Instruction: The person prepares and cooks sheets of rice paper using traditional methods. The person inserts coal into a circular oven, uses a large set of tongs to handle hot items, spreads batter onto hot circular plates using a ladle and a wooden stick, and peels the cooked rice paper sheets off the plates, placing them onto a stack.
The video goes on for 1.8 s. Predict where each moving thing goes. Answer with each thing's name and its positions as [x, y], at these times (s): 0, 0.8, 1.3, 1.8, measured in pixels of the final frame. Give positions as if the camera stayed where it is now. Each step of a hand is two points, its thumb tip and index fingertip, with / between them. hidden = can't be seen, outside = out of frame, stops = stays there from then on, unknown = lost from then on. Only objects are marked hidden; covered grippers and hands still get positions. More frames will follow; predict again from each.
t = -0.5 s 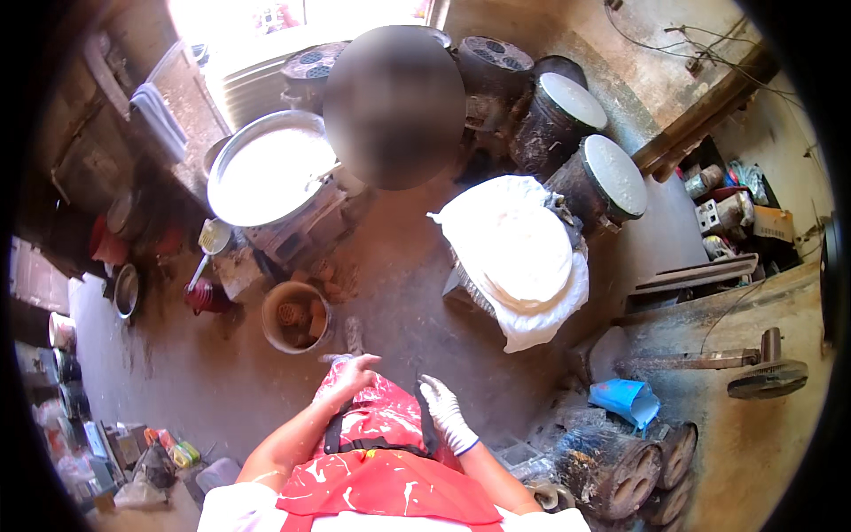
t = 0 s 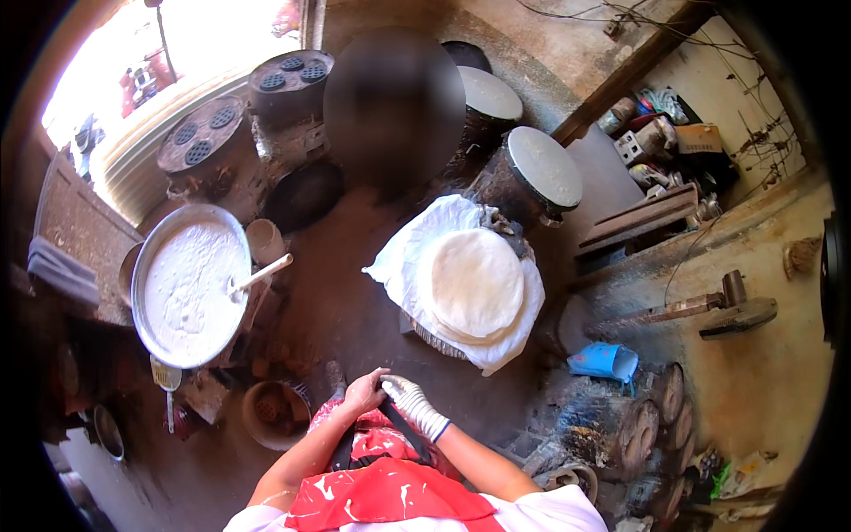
left hand: [383, 389]/[385, 369] [398, 322]/[404, 309] [399, 312]/[400, 290] [410, 323]/[417, 309]
right hand: [384, 384]/[378, 378] [406, 325]/[399, 322] [392, 314]/[388, 311] [410, 334]/[413, 321]

